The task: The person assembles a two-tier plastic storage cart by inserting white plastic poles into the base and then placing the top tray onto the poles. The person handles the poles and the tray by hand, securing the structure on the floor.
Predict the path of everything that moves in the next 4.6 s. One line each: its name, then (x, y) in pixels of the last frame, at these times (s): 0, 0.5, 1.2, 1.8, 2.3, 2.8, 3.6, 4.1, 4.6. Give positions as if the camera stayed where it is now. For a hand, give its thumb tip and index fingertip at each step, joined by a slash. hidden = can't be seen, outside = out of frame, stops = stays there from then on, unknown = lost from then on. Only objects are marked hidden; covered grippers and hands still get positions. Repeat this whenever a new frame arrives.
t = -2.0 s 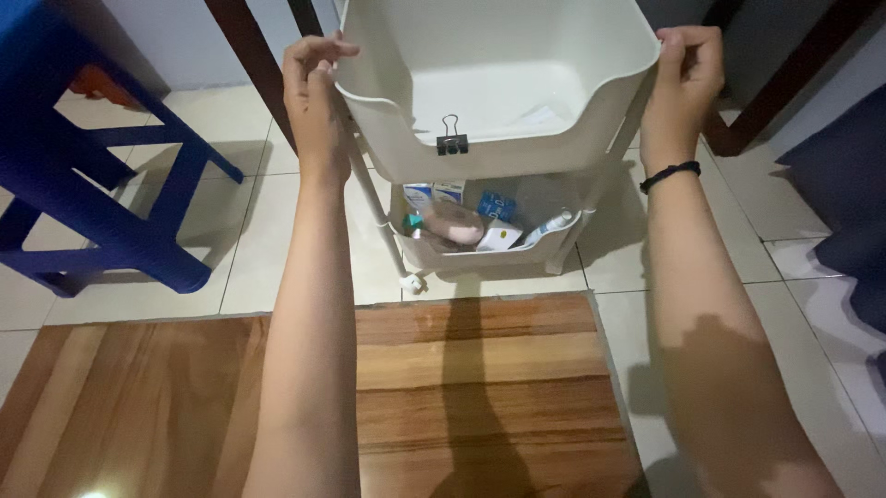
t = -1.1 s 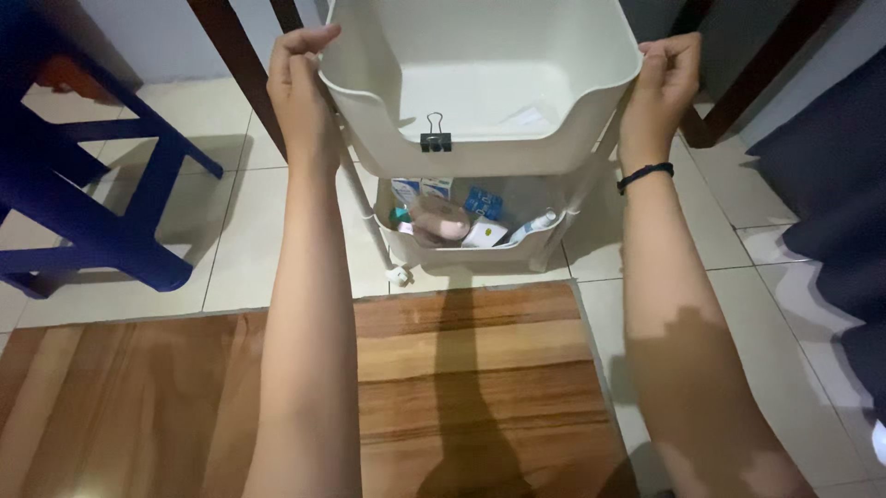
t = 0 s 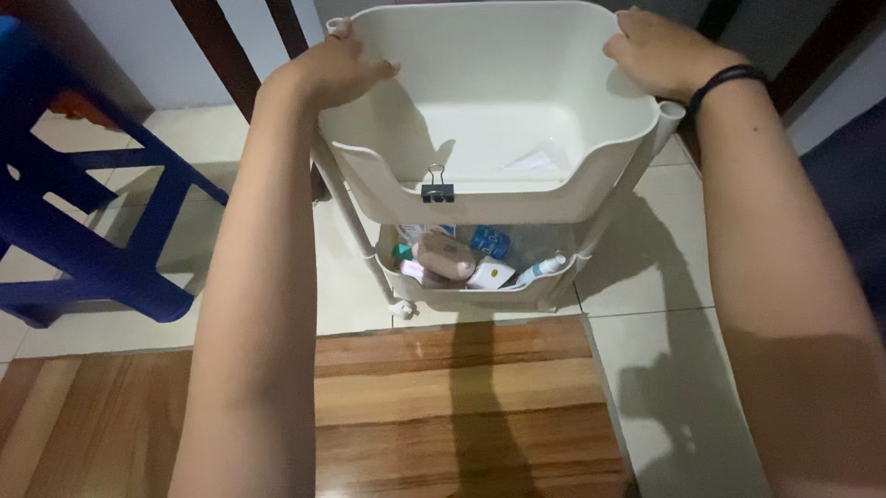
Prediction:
white plastic storage cart: (485, 177) (484, 176) (442, 114) stops
left hand: (388, 66)/(350, 43) (370, 91)/(360, 49) (408, 66)/(411, 32) outside unknown
right hand: (616, 48)/(620, 37) (601, 55)/(608, 34) (532, 67)/(530, 30) outside unknown

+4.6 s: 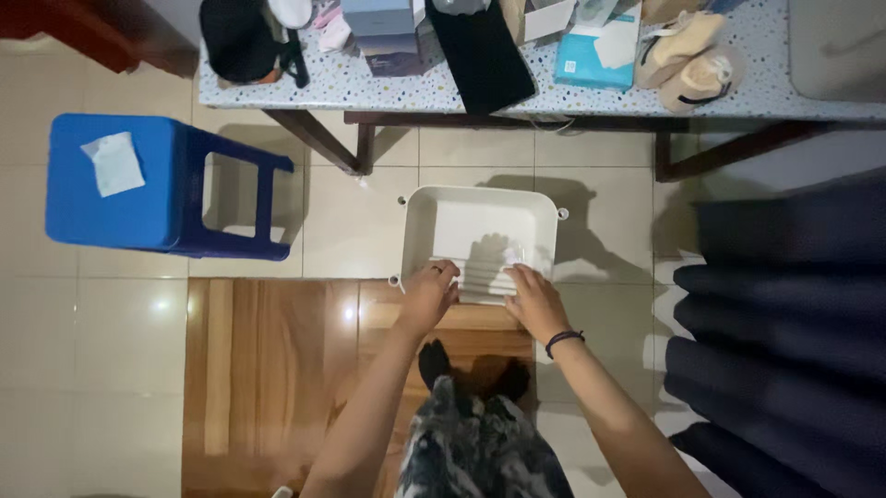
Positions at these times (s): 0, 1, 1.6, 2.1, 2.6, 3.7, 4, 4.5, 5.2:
bunch of white plastic poles: (479, 285) (476, 273) (472, 274) (467, 273) (481, 247) (479, 284) (466, 284) (475, 269) (474, 225)
white plastic pole: hidden hidden hidden hidden hidden (551, 279) (577, 283) (595, 257) (605, 209)
left hand: (454, 288)/(455, 276) (449, 297)/(458, 257) (452, 276)/(458, 264) (444, 275)/(449, 269) (466, 280)/(461, 262) (486, 314)/(488, 301) (475, 315)/(475, 293) (486, 299)/(481, 287) (488, 228)/(493, 225)
right hand: (507, 297)/(507, 271) (492, 282)/(487, 264) (486, 293)/(485, 262) (488, 276)/(498, 260) (536, 274)/(538, 272) (544, 285)/(533, 287) (565, 291)/(556, 281) (572, 273)/(569, 257) (582, 227)/(577, 217)

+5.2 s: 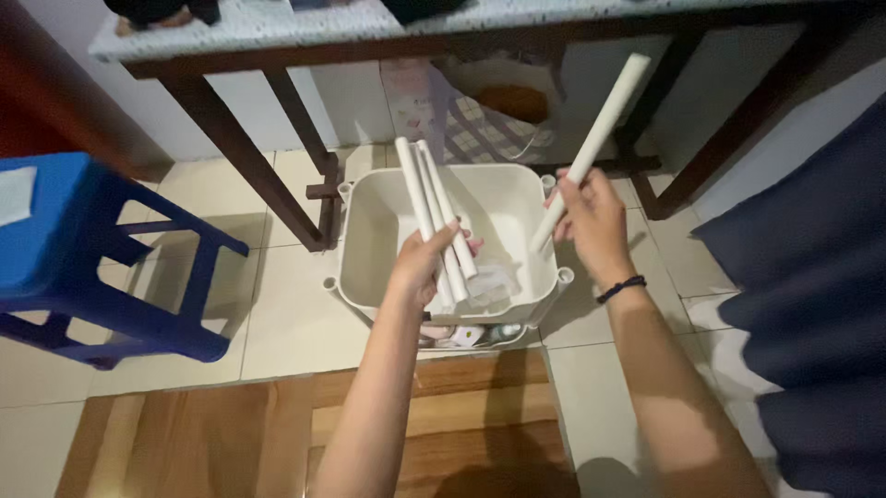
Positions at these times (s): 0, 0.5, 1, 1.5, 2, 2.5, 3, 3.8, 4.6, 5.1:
bunch of white plastic poles: (435, 221) (455, 175) (466, 245) (469, 249) (470, 262) (482, 271) (484, 286) stops
white plastic pole: (590, 152) (602, 173) (577, 167) (562, 171) (599, 167) (628, 128) (599, 103) (593, 104) (576, 109) (578, 107)
left hand: (453, 222)/(460, 226) (439, 201)/(437, 182) (434, 250)/(444, 223) (442, 260)/(445, 224) (453, 258)/(445, 225) (491, 236)/(482, 217) (479, 234)/(472, 217) (481, 260)/(474, 236) (554, 290)/(548, 259) (548, 291)/(552, 271)
right hand: (567, 182)/(559, 180) (571, 163)/(565, 162) (549, 163)/(546, 164) (537, 170)/(539, 169) (567, 159)/(565, 158) (609, 115)/(609, 111) (601, 76)/(594, 78) (592, 65)/(592, 88) (566, 81)/(570, 97) (565, 82)/(568, 98)

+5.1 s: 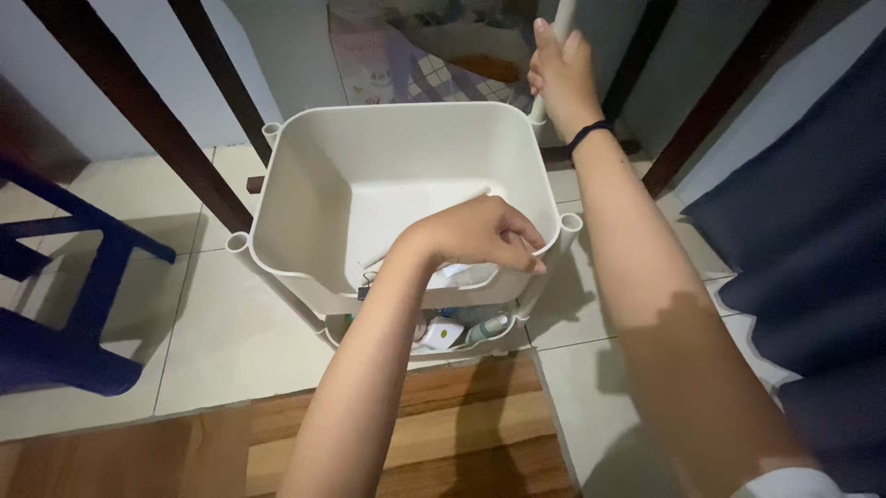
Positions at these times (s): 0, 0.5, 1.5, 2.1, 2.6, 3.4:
white plastic storage cart: (407, 232) (407, 232) (407, 232) (407, 232) (393, 255) (405, 240)
white plastic pole: (558, 30) (562, 32) (561, 37) (543, 46) stops
white plastic pole: (439, 220) (439, 220) (424, 226) (421, 224) (453, 170) (468, 126)
left hand: (531, 271)/(533, 249) (488, 212)/(476, 206) (452, 236)/(450, 219) (437, 215)/(439, 213) (451, 163)/(441, 151) (461, 81)/(467, 119)
right hand: (538, 25)/(542, 49) (539, 31)/(545, 60) (534, 37)/(539, 56) (527, 205)/(544, 196) (517, 195)/(530, 195) (579, 173)/(533, 192)

